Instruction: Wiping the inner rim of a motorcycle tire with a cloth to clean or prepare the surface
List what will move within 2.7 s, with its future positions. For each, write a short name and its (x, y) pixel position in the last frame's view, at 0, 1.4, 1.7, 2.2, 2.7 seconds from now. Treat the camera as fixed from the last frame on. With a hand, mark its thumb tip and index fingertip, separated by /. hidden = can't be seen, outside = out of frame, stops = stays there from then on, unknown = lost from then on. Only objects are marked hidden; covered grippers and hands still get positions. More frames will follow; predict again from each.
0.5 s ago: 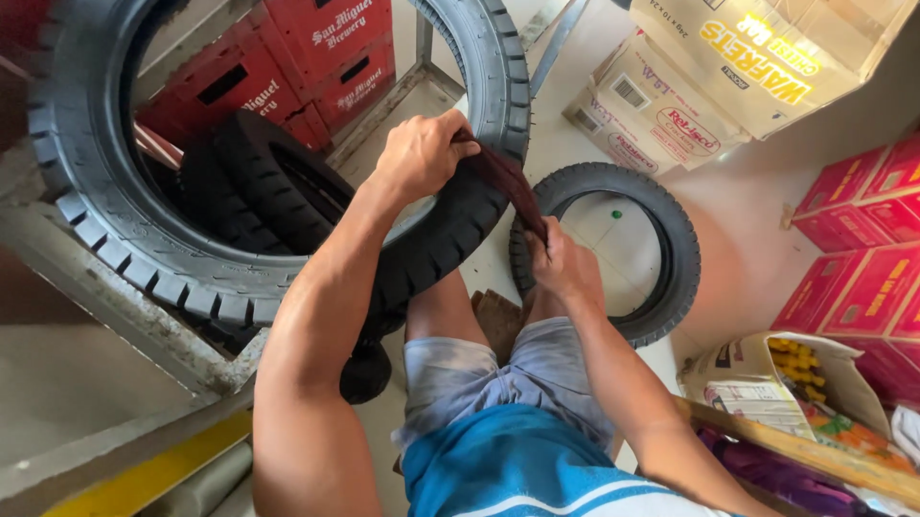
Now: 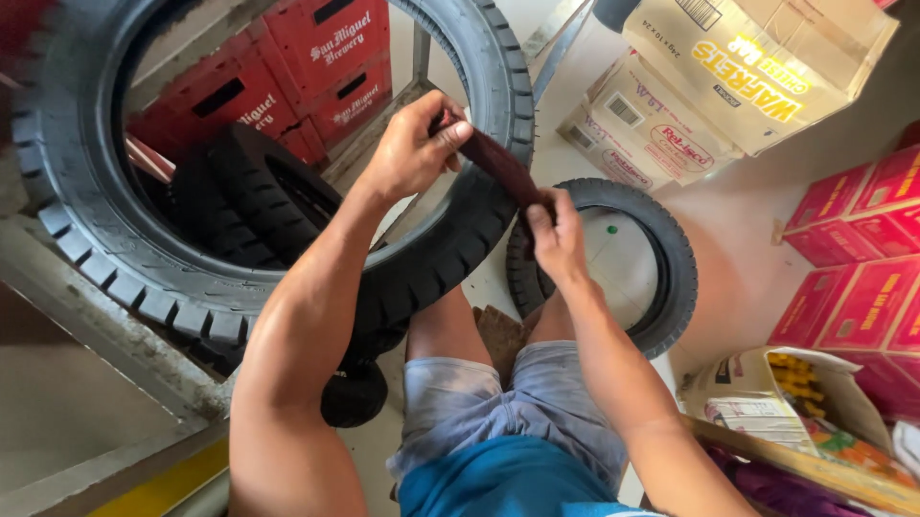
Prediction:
black motorcycle tire: (276, 136) (295, 179) (289, 185) (277, 192) (271, 179)
dark red cloth: (500, 167) (395, 286) (414, 273) stops
left hand: (470, 127)/(462, 130) (364, 314)/(351, 309) (378, 309)/(361, 296) (394, 288)/(384, 288) (384, 279)/(370, 276)
right hand: (533, 209)/(535, 200) (428, 263)/(434, 249) (450, 261)/(457, 236) (457, 246)/(455, 240) (442, 242)/(451, 231)

